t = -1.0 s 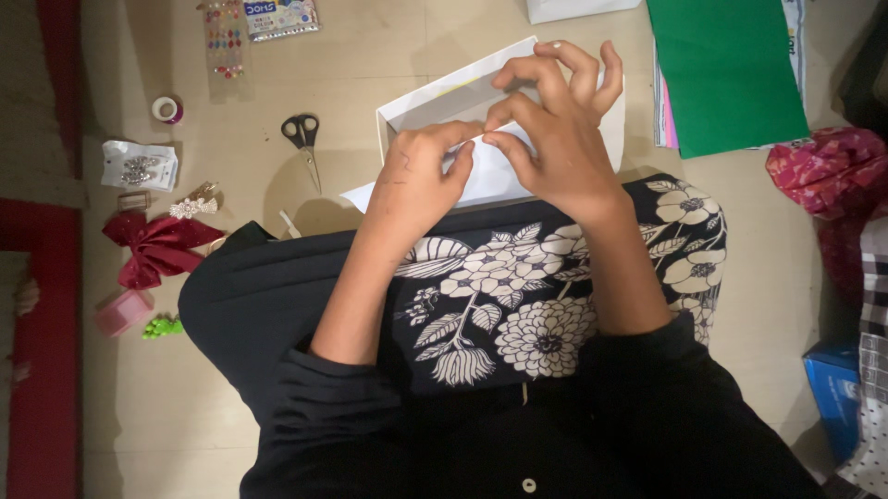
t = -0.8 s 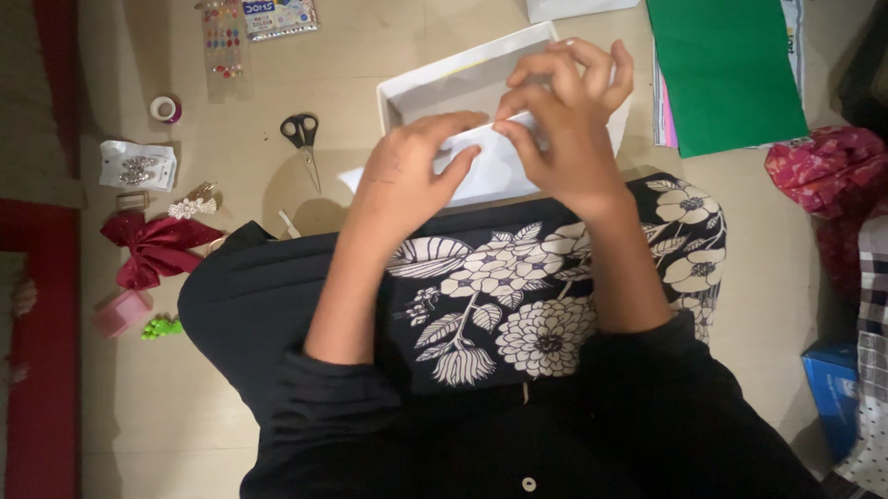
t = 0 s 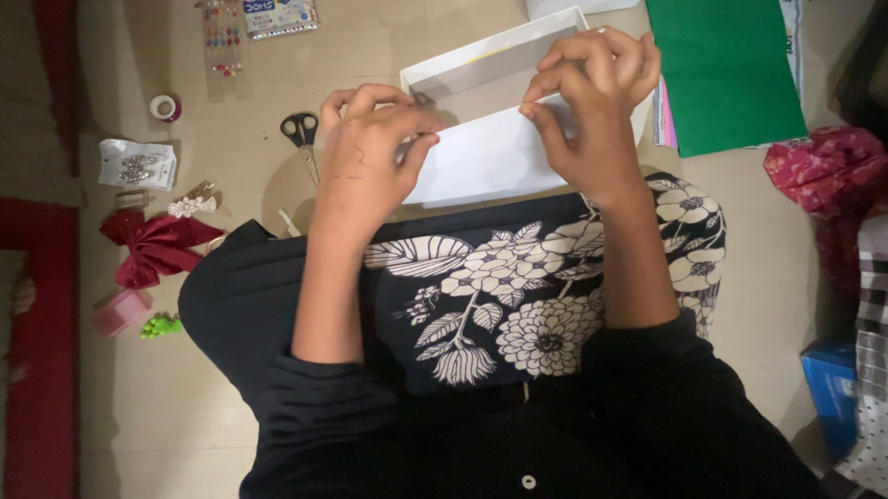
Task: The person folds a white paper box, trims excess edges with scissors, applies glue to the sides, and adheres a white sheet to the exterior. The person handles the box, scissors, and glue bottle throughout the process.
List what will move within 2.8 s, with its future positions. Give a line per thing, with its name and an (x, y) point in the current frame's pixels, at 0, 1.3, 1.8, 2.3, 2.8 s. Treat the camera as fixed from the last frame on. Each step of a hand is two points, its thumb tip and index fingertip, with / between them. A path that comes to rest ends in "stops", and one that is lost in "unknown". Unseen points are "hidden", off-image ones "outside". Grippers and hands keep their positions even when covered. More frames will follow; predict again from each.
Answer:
white paper box with white sheet attached: (497, 105) (452, 119) (487, 126) (488, 77) (479, 83)
left hand: (435, 141)/(437, 132) (442, 154)/(432, 154) (506, 143)/(499, 144) (451, 107)/(453, 130) (437, 103)/(442, 135)
right hand: (530, 109)/(536, 112) (529, 130)/(546, 119) (514, 128)/(527, 112) (440, 170)/(471, 86) (440, 158)/(492, 60)

